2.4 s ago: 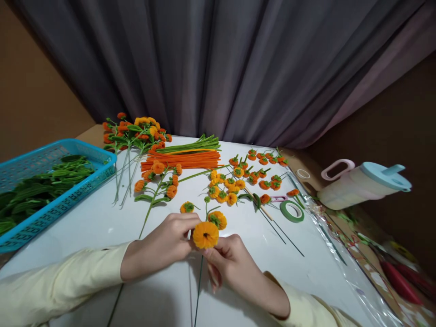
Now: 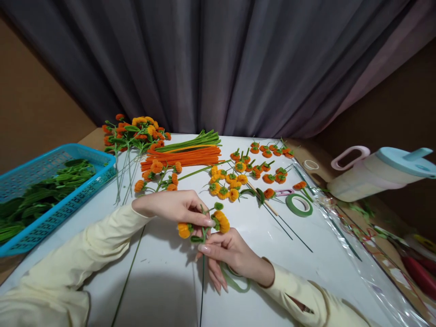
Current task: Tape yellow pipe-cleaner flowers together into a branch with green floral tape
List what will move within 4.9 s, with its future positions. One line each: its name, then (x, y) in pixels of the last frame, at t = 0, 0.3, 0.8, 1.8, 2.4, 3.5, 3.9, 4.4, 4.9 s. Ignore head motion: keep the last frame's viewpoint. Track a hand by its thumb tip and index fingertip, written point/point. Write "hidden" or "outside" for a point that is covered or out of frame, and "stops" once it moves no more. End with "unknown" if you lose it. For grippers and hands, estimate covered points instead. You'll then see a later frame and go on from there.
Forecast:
yellow pipe-cleaner flower branch: (204, 233) (205, 231) (204, 230) (204, 229) (205, 232) (207, 239) (201, 238) (195, 244) (199, 239)
left hand: (216, 228)/(207, 239) (212, 240)/(205, 235) (208, 238)/(197, 240) (208, 236)/(199, 248) (207, 238)/(201, 248) (204, 251)/(202, 265) (201, 246)/(202, 255) (199, 244)/(190, 259) (203, 241)/(185, 258)
right hand: (203, 246)/(198, 263) (202, 243)/(197, 260) (199, 244)/(198, 260) (199, 241)/(199, 260) (204, 248)/(204, 259) (203, 256)/(203, 272) (193, 252)/(205, 289) (190, 255)/(197, 277) (197, 263)/(208, 279)

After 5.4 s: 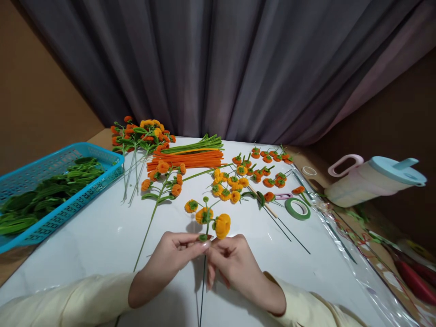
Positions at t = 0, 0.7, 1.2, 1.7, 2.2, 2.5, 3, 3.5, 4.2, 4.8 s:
yellow pipe-cleaner flower branch: (207, 234) (209, 232) (209, 229) (210, 226) stops
left hand: (210, 244)/(207, 255) (212, 239)/(203, 249) (214, 236)/(216, 243) (215, 234)/(211, 250) (216, 233)/(219, 242) (217, 235)/(220, 244) (217, 236)/(219, 238) (219, 235)/(215, 250) (215, 235)/(202, 253) (216, 234)/(202, 253)
right hand: (200, 244)/(211, 275) (202, 242)/(201, 261) (224, 239)/(224, 242) (209, 200)/(205, 203) (202, 196)/(200, 201) (206, 197)/(196, 198) (203, 197)/(197, 199) (265, 180)/(251, 178) (281, 200)/(267, 196) (246, 190)/(239, 192)

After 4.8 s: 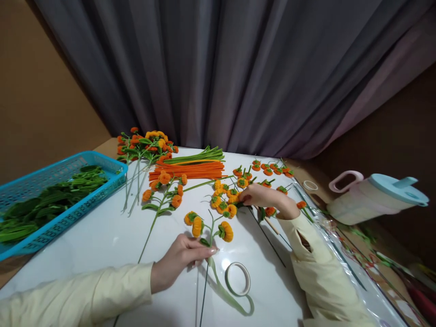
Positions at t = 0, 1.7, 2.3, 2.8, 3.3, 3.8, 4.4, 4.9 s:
yellow pipe-cleaner flower branch: (211, 241) (207, 231) (210, 233) (210, 230) (211, 235) (210, 230) (208, 227) (209, 226)
left hand: (215, 250)/(200, 270) (212, 238)/(199, 258) (214, 239)/(202, 261) (214, 238)/(202, 259) (214, 240)/(212, 254) (215, 237)/(205, 259) (213, 234)/(205, 254) (213, 233)/(205, 251)

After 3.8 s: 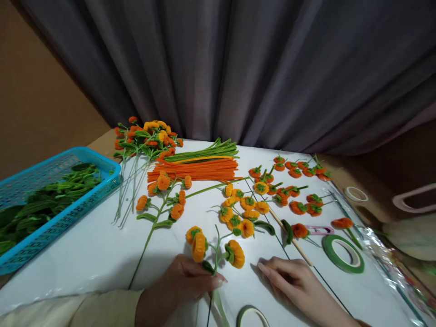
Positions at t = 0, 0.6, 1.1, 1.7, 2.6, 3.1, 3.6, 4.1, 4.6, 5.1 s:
yellow pipe-cleaner flower branch: (216, 263) (214, 258) (214, 261) (213, 269) (214, 276) (211, 277) (213, 278) (213, 279) (212, 283) (213, 284)
yellow pipe-cleaner flower: hidden hidden hidden hidden (232, 200) (267, 225) (230, 280) (226, 283) (225, 282) (226, 274)
left hand: (223, 279)/(208, 309) (220, 272)/(209, 297) (221, 275)/(209, 298) (220, 285)/(193, 303) (221, 289)/(196, 308) (219, 294)/(205, 309) (219, 297)/(210, 307) (218, 295)/(215, 304) (217, 304)/(208, 304) (217, 302)/(213, 303)
right hand: (260, 264)/(278, 292) (283, 262)/(282, 274) (294, 235)/(281, 223) (242, 220)/(230, 224) (235, 205)/(227, 207) (278, 240)/(275, 231) (249, 293)/(238, 295) (234, 292)/(231, 293) (228, 306)/(237, 295) (218, 298)/(222, 301)

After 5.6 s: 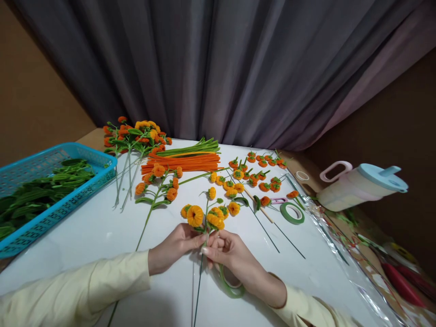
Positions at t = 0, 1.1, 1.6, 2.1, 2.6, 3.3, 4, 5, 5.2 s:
yellow pipe-cleaner flower branch: (205, 231) (205, 237) (205, 237) (202, 237) (200, 238) stops
yellow pipe-cleaner flower: (215, 222) (214, 226) (210, 231) hidden hidden hidden hidden hidden hidden
left hand: (210, 234)/(214, 240) (193, 242)/(203, 209) (207, 241)/(213, 235) (215, 237)/(201, 227) (207, 246)/(215, 227) (191, 241)/(202, 243) (196, 242)/(203, 242) (194, 243)/(197, 244) (194, 243)/(196, 246)
right hand: (206, 248)/(208, 249) (198, 251)/(213, 279) (198, 256)/(211, 284) (197, 257)/(211, 285) (194, 258)/(201, 282) (198, 263)/(211, 291) (194, 256)/(200, 266) (209, 263)/(202, 272) (207, 260)/(201, 276)

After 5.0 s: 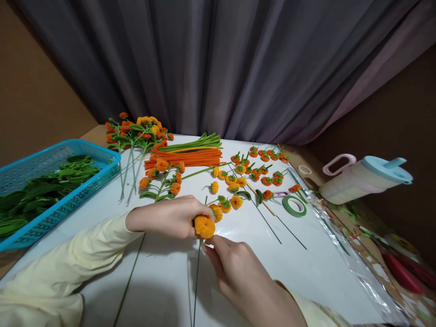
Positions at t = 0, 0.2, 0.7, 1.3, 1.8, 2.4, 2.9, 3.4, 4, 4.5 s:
yellow pipe-cleaner flower branch: (203, 233) (203, 231) (203, 231) (205, 236) (205, 243) (209, 239) (211, 240) (211, 239) (211, 246) (207, 244)
left hand: (198, 233)/(202, 234) (198, 233)/(201, 236) (201, 236)/(206, 235) (190, 228)/(203, 246) (198, 237)/(203, 257) (192, 253)/(233, 237) (210, 259)/(206, 252) (214, 248)/(212, 231) (216, 252)/(211, 259) (212, 235)/(215, 251)
right hand: (213, 252)/(207, 260) (211, 249)/(206, 264) (208, 246)/(211, 261) (206, 252)/(213, 260) (201, 262)/(205, 272) (208, 255)/(209, 271) (209, 260)/(223, 282) (211, 252)/(222, 274) (212, 253)/(223, 271) (210, 265)/(212, 281)

